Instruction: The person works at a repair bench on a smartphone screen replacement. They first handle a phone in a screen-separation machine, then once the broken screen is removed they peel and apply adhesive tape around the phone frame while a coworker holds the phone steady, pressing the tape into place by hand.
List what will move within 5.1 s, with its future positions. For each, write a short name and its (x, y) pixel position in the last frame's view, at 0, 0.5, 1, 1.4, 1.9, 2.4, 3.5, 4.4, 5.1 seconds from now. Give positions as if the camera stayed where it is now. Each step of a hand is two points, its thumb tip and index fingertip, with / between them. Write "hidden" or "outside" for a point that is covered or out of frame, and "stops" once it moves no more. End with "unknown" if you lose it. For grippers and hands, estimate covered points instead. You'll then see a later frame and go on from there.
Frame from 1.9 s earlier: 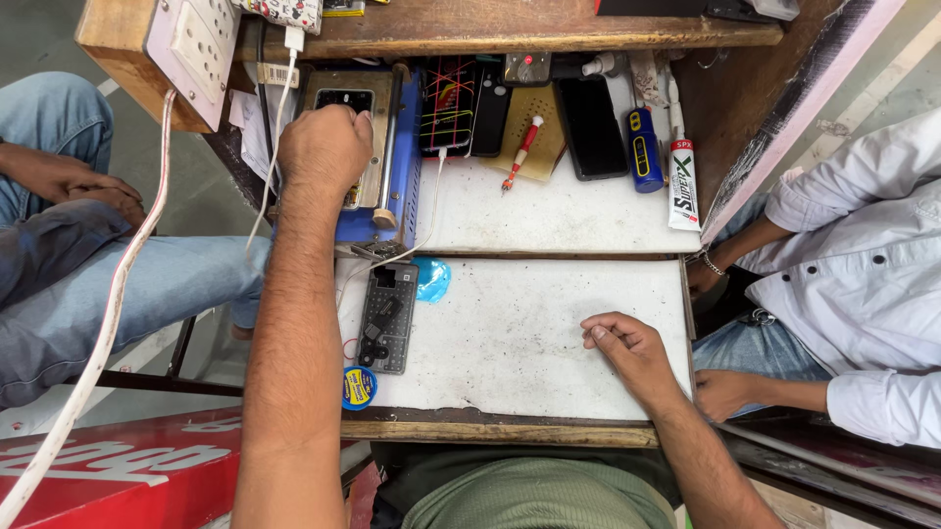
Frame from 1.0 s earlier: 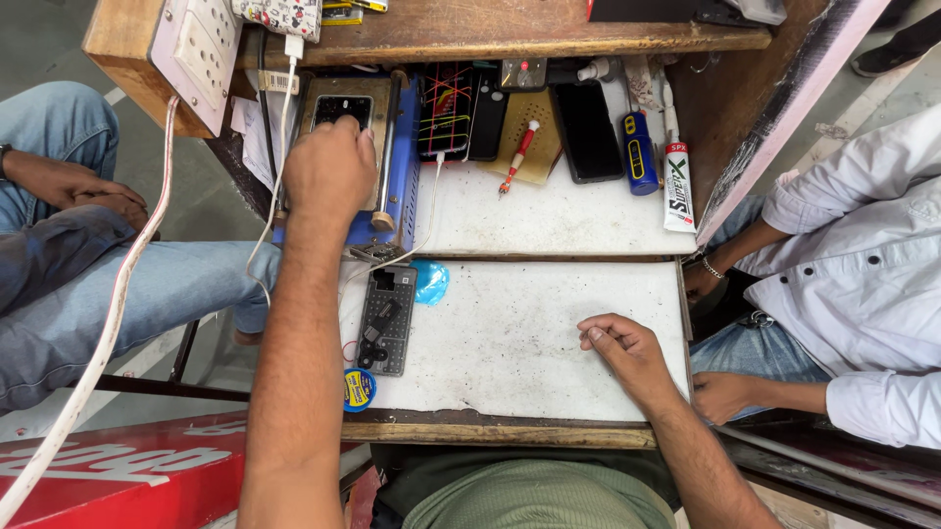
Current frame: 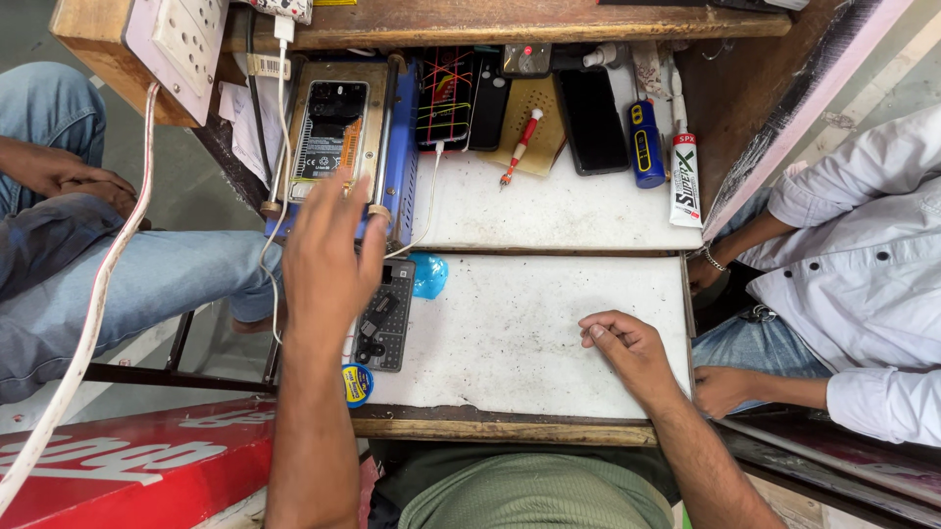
left hand: (380, 220)/(362, 178) (355, 342)/(347, 324) (355, 232)/(336, 199) (370, 153)/(335, 118) (365, 152)/(335, 135) (365, 148)/(330, 123) stops
right hand: (583, 320)/(569, 316) (587, 327)/(574, 320) (596, 329)/(582, 321) (599, 348)/(591, 339) (595, 343)/(586, 334) stops

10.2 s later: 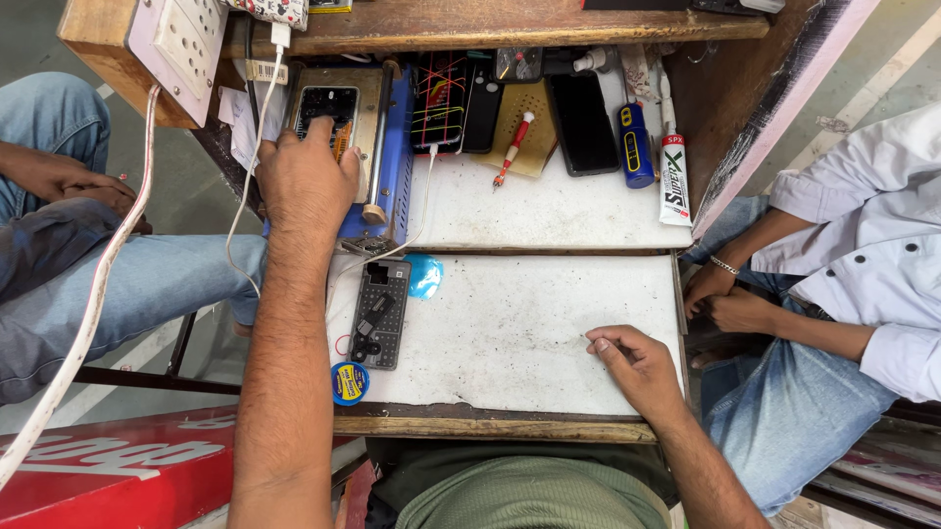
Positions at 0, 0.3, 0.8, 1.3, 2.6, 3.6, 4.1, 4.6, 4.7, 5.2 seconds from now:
left hand: (361, 149)/(326, 114) (361, 148)/(316, 102) (360, 147)/(329, 120) (361, 148)/(331, 123) (355, 146)/(326, 118) (344, 149)/(322, 117) (356, 204)/(328, 157) (356, 202)/(332, 161) (359, 196)/(334, 157) (361, 193)/(332, 153)

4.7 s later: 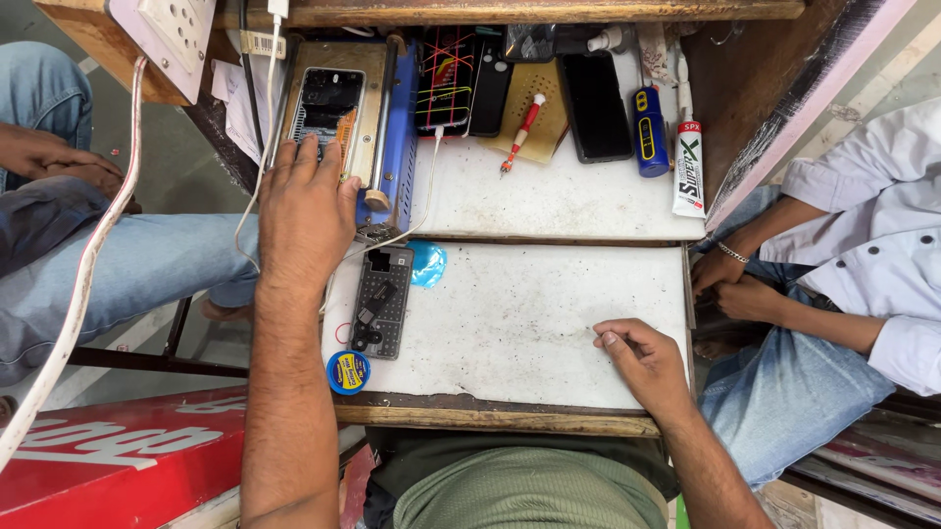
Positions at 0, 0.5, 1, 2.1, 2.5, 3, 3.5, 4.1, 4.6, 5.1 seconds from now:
smartphone with cracked screen and open back: (325, 122) (325, 122) (325, 122) (325, 122) (322, 120) (368, 145) (575, 305) (589, 333) (584, 325) (588, 332)
small blue spool with yellow label: (348, 372) (348, 372) (348, 372) (348, 372) (348, 372) (348, 372) (348, 372) (350, 375) (500, 429) (536, 483)
left hand: (359, 180)/(334, 139) (362, 177)/(331, 135) (359, 188)/(333, 141) (360, 193)/(331, 139) (349, 193)/(328, 143) (305, 189)/(330, 167) (529, 353)/(540, 324) (371, 373)/(336, 351) (502, 438)/(511, 416) (536, 492)/(556, 481)
right hand: (600, 332)/(590, 321) (596, 331)/(585, 321) (597, 331)/(586, 321) (596, 331)/(585, 321) (596, 333)/(585, 323) (599, 330)/(588, 320) (587, 305)/(585, 274) (600, 325)/(602, 288) (557, 381)/(555, 298) (540, 440)/(482, 420)

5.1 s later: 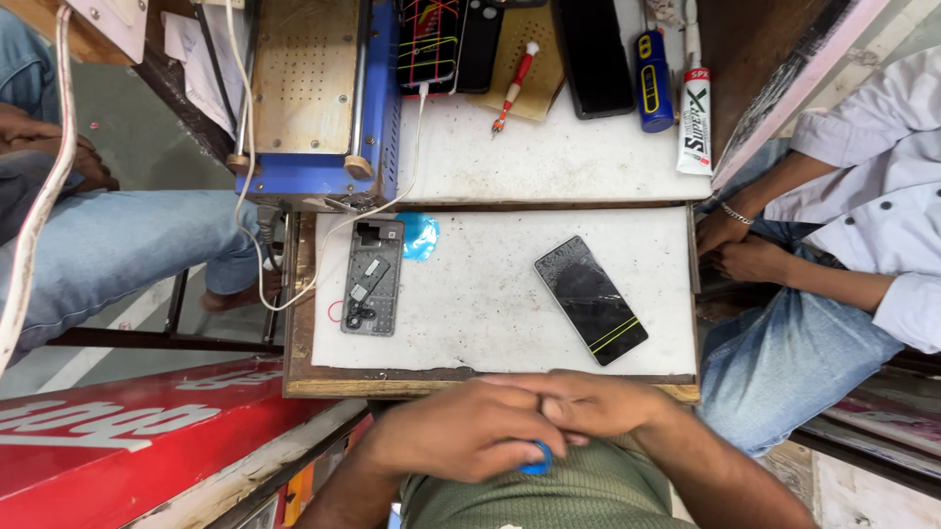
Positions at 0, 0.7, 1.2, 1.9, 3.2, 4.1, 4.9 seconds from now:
small blue spool with yellow label: (534, 456) (536, 442) (507, 374) (473, 285) (483, 253) (439, 258) (454, 273)
left hand: (535, 461)/(555, 450) (553, 444)/(564, 443) (512, 377)/(533, 354) (481, 280)/(493, 260) (505, 269)/(521, 249) (458, 277)/(464, 249) (512, 283)/(514, 257)
right hand: (539, 409)/(481, 391) (569, 411)/(509, 388) (645, 295)/(619, 318) (636, 262)/(630, 263) (616, 240)/(658, 262) (613, 272)/(641, 282) (603, 363)/(581, 331)

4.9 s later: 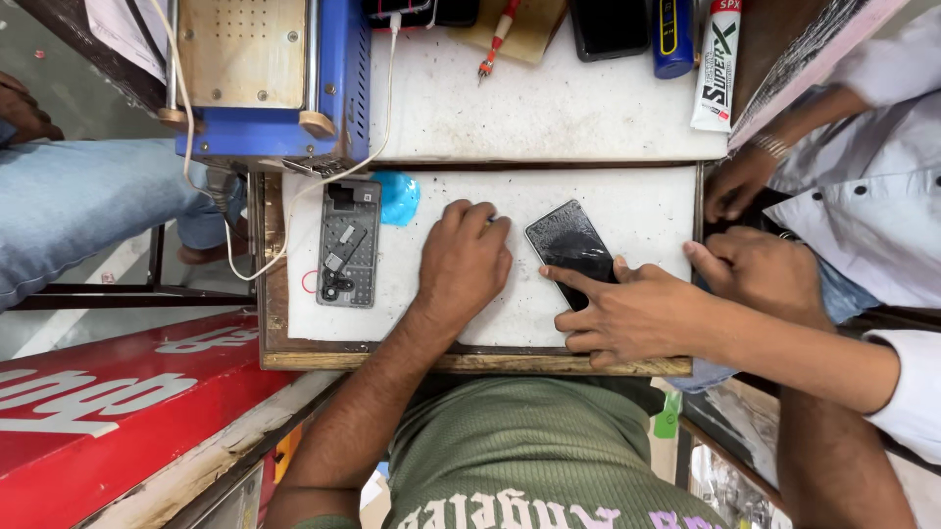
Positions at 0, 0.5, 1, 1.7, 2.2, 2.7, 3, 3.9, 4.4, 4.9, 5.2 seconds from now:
small blue spool with yellow label: (438, 240) (449, 250) (395, 284) (353, 291) (346, 296) (340, 302) (438, 245) (371, 295) (360, 332) (348, 371) (387, 329)
left hand: (502, 247)/(504, 219) (468, 263)/(468, 230) (415, 296)/(412, 259) (367, 267)/(374, 252) (501, 231)/(489, 233) (355, 276)/(345, 277) (463, 232)/(450, 233) (390, 264)/(377, 269) (461, 258)/(439, 273) (348, 332)/(337, 344) (409, 301)/(392, 310)
right hand: (594, 327)/(573, 295) (596, 322)/(568, 289) (644, 207)/(584, 220) (619, 258)/(585, 263) (632, 318)/(583, 321) (667, 282)/(618, 285) (637, 289)/(600, 327) (663, 291)/(670, 296) (645, 289)/(610, 333) (659, 281)/(618, 322) (644, 288)/(605, 331)

